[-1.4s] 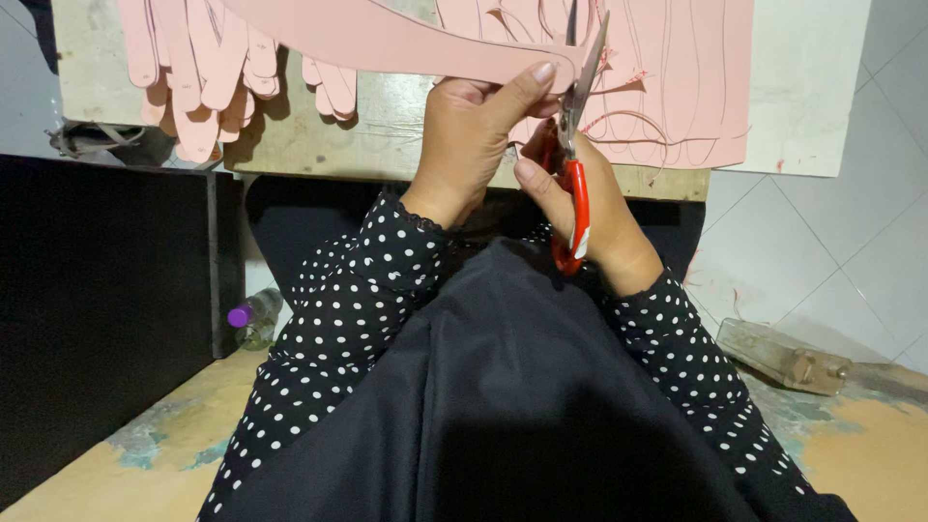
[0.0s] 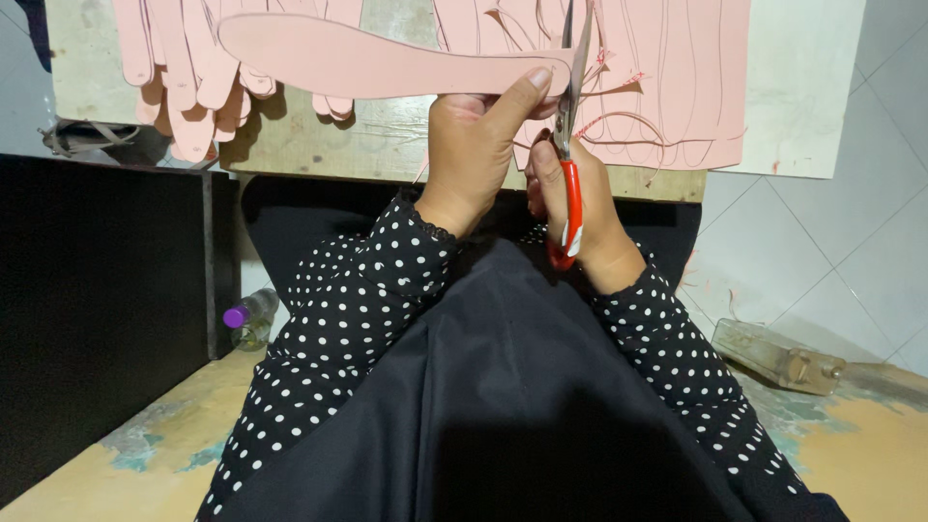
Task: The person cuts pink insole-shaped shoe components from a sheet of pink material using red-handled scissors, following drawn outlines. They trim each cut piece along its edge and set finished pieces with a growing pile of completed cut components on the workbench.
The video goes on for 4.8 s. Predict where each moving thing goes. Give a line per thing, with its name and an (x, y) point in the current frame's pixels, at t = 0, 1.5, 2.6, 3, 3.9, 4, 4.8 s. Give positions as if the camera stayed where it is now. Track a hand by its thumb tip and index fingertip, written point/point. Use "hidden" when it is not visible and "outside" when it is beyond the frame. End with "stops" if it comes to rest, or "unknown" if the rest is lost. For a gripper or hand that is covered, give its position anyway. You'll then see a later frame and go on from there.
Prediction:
red-handled scissors: (564, 142) (552, 148) (555, 154) (547, 156) (531, 158) (538, 164) (541, 156)
pink insole-shaped piece: (392, 65) (450, 16) (513, 27) (510, 29) (482, 24) (493, 27) (494, 7)
left hand: (538, 80)/(550, 80) (522, 78)/(520, 54) (536, 86)/(532, 96) (526, 92)/(527, 91) (500, 59)/(502, 61) (509, 68)/(506, 76) (513, 70)/(512, 86)
right hand: (543, 146)/(533, 173) (536, 155)/(531, 179) (536, 164)/(524, 180) (526, 168)/(527, 189) (511, 181)/(518, 197) (509, 185)/(516, 193) (515, 172)/(524, 195)

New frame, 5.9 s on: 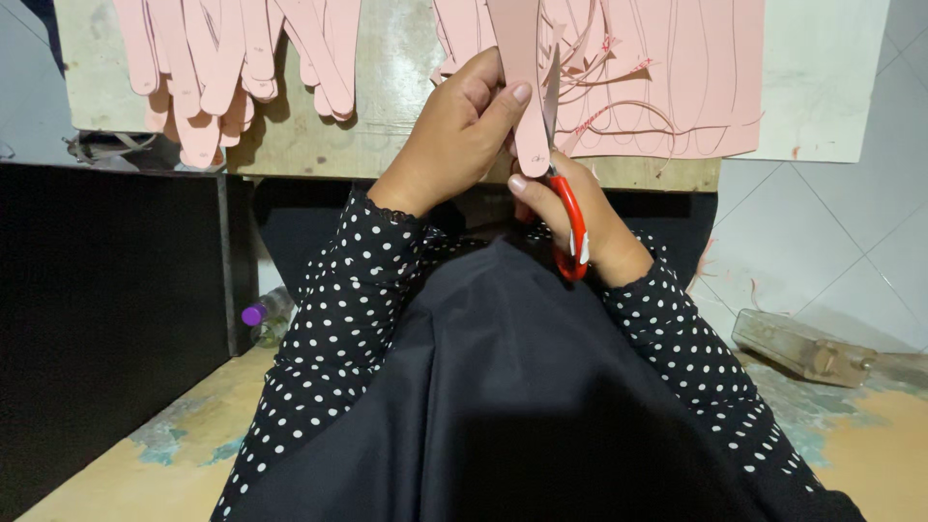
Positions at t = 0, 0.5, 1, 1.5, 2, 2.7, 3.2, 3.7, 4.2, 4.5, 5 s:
red-handled scissors: (552, 162) (552, 158) (562, 164) (563, 162) (565, 166) (565, 164) (568, 161) (562, 155) (562, 149) (560, 142) (562, 135)
pink insole-shaped piece: (516, 36) (511, 40) (528, 44) (513, 41) (509, 59) (519, 66) (519, 66) (517, 83) (515, 83) (521, 92) (529, 94)
left hand: (523, 91)/(539, 80) (522, 82)/(532, 82) (538, 98)/(552, 95) (519, 81)/(530, 80) (513, 76)/(520, 71) (526, 90)/(536, 82) (531, 86)/(543, 78) (516, 84)/(516, 73) (519, 72)/(521, 54) (525, 81)/(529, 68) (529, 85)/(535, 74)
right hand: (515, 184)/(514, 178) (524, 173)/(527, 190) (526, 170)/(520, 172) (526, 162)/(526, 184) (521, 181)/(521, 188) (522, 178)/(525, 184) (537, 168)/(525, 145) (523, 187)/(526, 192) (535, 172)/(532, 180) (531, 175)/(533, 181) (535, 159)/(528, 167)

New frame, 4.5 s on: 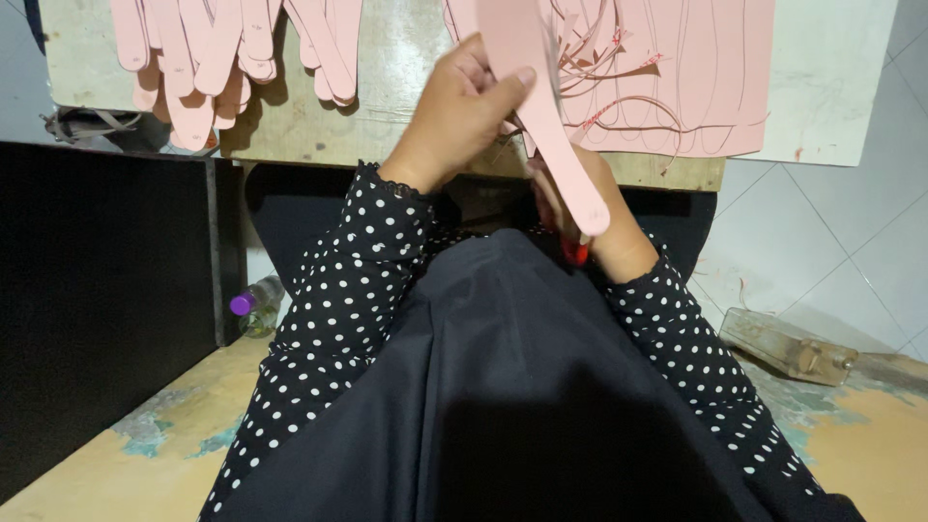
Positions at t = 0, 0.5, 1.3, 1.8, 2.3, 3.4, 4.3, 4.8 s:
red-handled scissors: (564, 136) (567, 128) (569, 127) (574, 139) (562, 140) (582, 136) (580, 134) (657, 99)
pink insole-shaped piece: (528, 83) (536, 85) (539, 109) (545, 127) (531, 129) (557, 163) (543, 181) (516, 207)
left hand: (533, 72)/(537, 59) (537, 76)/(543, 65) (528, 74)/(538, 60) (540, 91)/(544, 86) (521, 52)/(535, 56) (568, 83)/(575, 83) (564, 99)/(571, 110) (569, 148)/(574, 156)
right hand: (533, 168)/(535, 175) (538, 153)/(531, 160) (542, 158)/(540, 178) (541, 157)/(541, 172) (538, 155)/(531, 167) (556, 148)/(542, 151) (561, 149)/(544, 153) (632, 116)/(582, 133)

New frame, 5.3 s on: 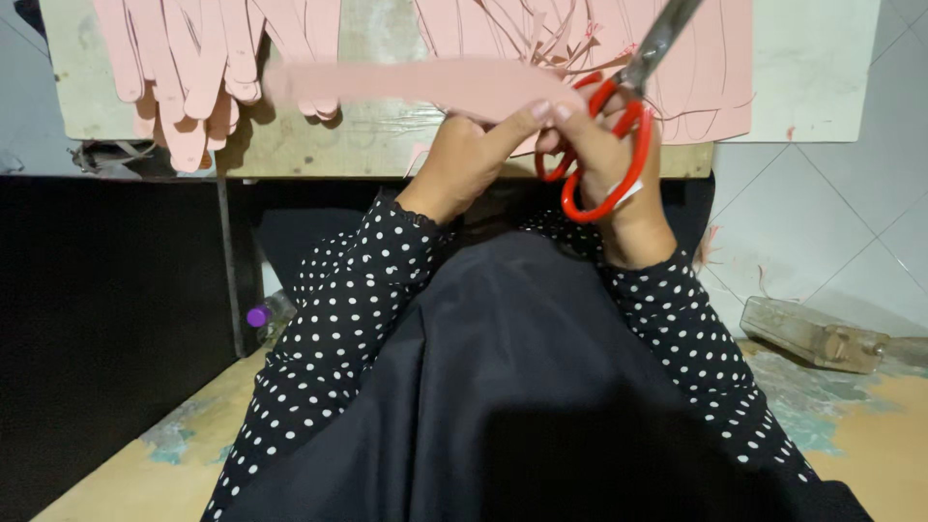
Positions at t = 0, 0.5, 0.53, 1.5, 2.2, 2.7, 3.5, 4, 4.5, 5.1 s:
red-handled scissors: (626, 90) (538, 136) (537, 135) (548, 129) (540, 135) (601, 100) (672, 89) (699, 85) (696, 81) (694, 78)
pink insole-shaped piece: (432, 83) (382, 95) (380, 96) (405, 119) (356, 65) (381, 77) outside stops
left hand: (535, 115)/(550, 103) (481, 63)/(503, 58) (482, 64)/(505, 59) (502, 75)/(527, 62) (482, 66)/(497, 67) (484, 80)/(493, 91) (531, 100)/outside (550, 49)/outside (569, 44)/outside (602, 112)/outside
right hand: (566, 107)/(565, 105) (499, 171)/(501, 161) (500, 169)/(503, 160) (521, 145)/(516, 158) (519, 158)/(526, 180) (569, 98)/(561, 129) (656, 58)/(631, 85) (693, 39)/(660, 69) (683, 24)/(650, 63) (677, 20)/(642, 65)

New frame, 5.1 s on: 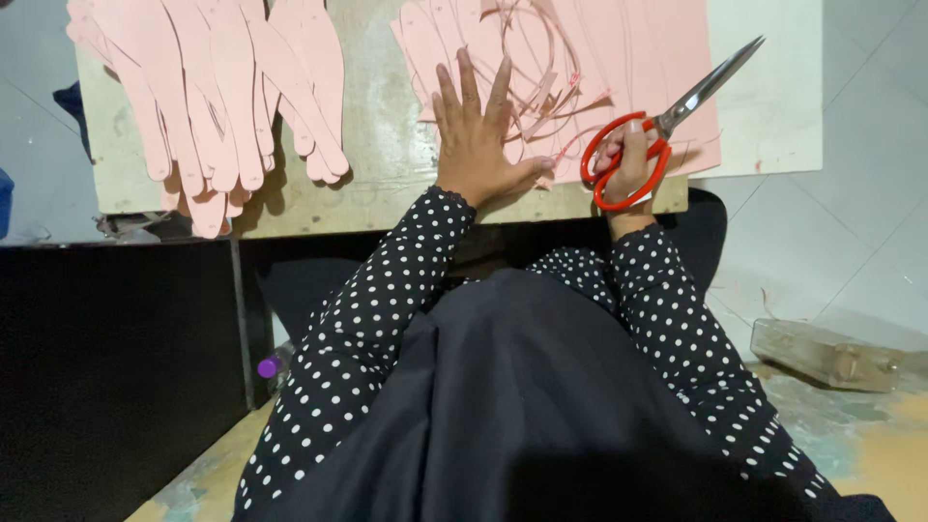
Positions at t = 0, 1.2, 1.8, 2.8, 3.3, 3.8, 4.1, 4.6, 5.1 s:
red-handled scissors: (661, 126) (668, 129) (664, 128) (680, 116) (761, 49) (710, 127) (718, 137) (744, 87) (570, 162)
pink sheet with drawn outlines: (563, 80) (563, 80) (552, 81) outside outside outside outside outside (562, 4)
left hand: (583, 158)/(519, 21) (641, 107)/(651, 18) (461, 63)/(399, 45) outside outside outside (468, 17)/outside (517, 49)/(518, 45) (499, 43)/(507, 35)
right hand: (640, 79)/(614, 117) (639, 84)/(621, 115) (634, 82)/(611, 121) (654, 78)/(638, 97) (779, 17)/(700, 34) (709, 99)/(676, 97) (701, 63)/(686, 61) (701, 83)/(684, 82) (518, 197)/(525, 166)

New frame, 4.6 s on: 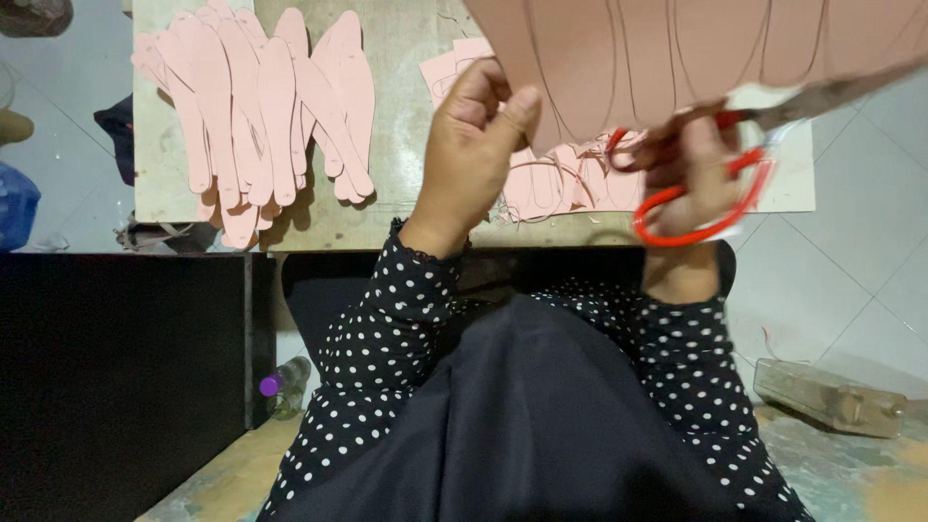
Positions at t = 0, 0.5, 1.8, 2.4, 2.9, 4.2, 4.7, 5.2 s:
red-handled scissors: (740, 133) (580, 194) (594, 194) (590, 192) (590, 190) (564, 206) (574, 202) (578, 197)
pink sheet with drawn outlines: (682, 51) (591, 55) (612, 73) (609, 74) (602, 71) (678, 62) (700, 70) (689, 67)
left hand: (535, 92)/(535, 88) (520, 86)/(526, 79) (550, 104)/(551, 90) (552, 109)/(547, 113) (553, 106)/(549, 105) (522, 104)/(529, 110) (542, 112)/(546, 119) (544, 104)/(548, 118)
right hand: (700, 128)/(685, 127) (530, 223)/(537, 196) (571, 229)/(544, 188) (561, 230)/(547, 185) (571, 207)/(555, 218) (544, 226)/(542, 239) (560, 217)/(548, 230) (556, 210)/(553, 231)

